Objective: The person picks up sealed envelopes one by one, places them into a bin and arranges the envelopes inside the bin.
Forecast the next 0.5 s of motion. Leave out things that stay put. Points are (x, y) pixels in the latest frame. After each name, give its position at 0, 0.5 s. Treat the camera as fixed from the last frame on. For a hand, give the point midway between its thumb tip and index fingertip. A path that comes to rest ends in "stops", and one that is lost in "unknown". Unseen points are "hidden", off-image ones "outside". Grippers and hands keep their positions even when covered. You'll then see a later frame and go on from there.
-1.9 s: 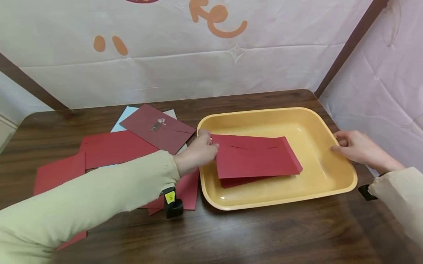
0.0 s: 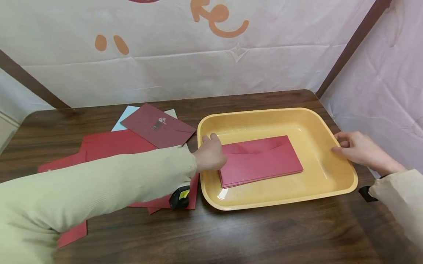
left hand: (210, 149) (196, 147)

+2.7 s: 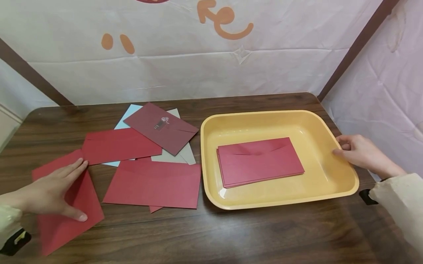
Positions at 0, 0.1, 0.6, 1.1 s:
long red envelope: (65, 197) (68, 197) (79, 192) (91, 191)
left hand: (80, 185) (82, 183) (92, 177) (97, 178)

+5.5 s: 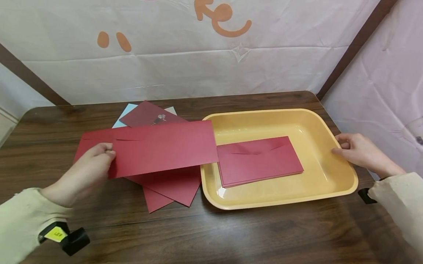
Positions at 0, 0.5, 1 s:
long red envelope: hidden (205, 144) (233, 147)

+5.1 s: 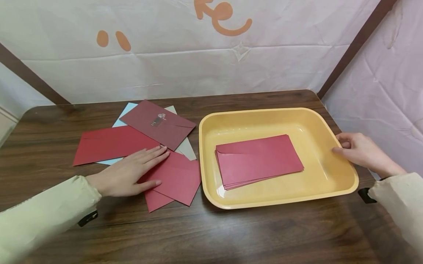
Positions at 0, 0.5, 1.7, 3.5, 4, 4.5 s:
long red envelope: (161, 175) (157, 176) (150, 183) hidden (151, 157) (171, 159)
left hand: (157, 168) (155, 174) (133, 173) unknown

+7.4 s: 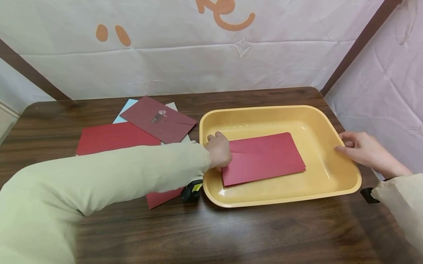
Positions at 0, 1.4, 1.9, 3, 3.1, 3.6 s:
maroon envelope with gold emblem: (158, 121) (158, 121) (158, 121) (155, 124) (155, 125) (153, 131)
left hand: (215, 149) (173, 141) (156, 143) (153, 134) (154, 136) (155, 140)

